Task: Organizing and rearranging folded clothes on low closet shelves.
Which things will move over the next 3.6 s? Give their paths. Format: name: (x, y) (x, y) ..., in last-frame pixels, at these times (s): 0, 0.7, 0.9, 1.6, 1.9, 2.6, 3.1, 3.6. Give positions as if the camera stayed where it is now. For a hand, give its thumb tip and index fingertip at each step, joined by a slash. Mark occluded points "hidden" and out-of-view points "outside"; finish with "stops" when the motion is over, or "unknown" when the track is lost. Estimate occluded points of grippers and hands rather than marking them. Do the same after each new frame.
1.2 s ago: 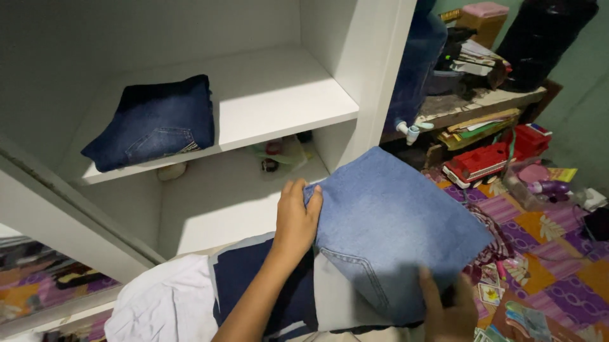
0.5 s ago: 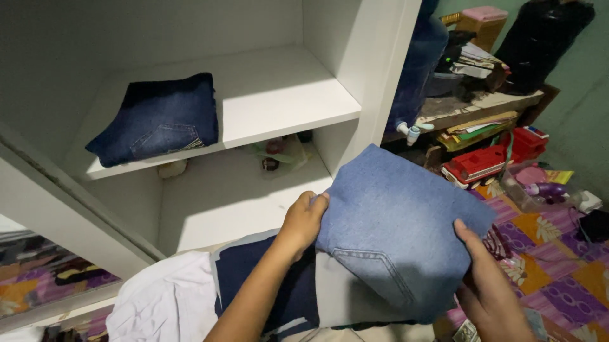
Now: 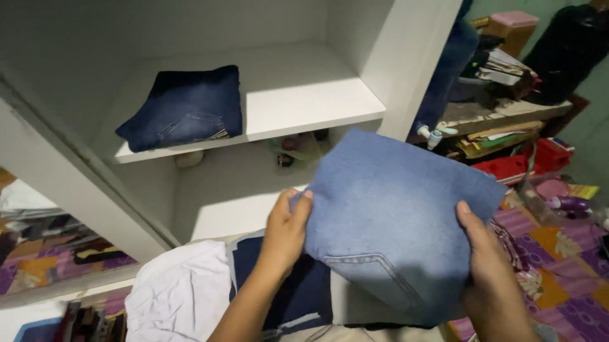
folded light blue jeans: (392, 220) (268, 263) (265, 262) (263, 267) (263, 267) (264, 260) (263, 262) (270, 268)
left hand: (309, 195)/(312, 204) (197, 287)/(201, 299) (195, 269)/(197, 278) (188, 276)/(196, 286) (190, 292)/(188, 297) (193, 312)/(200, 314) (169, 301)/(184, 295) (222, 264)/(224, 270)
right hand: (464, 204)/(447, 206) (314, 231)/(308, 224) (313, 229)/(309, 225) (290, 198)/(300, 201) (302, 203)/(314, 192) (312, 272)/(324, 270) (317, 273)/(329, 252) (310, 257)/(323, 260)

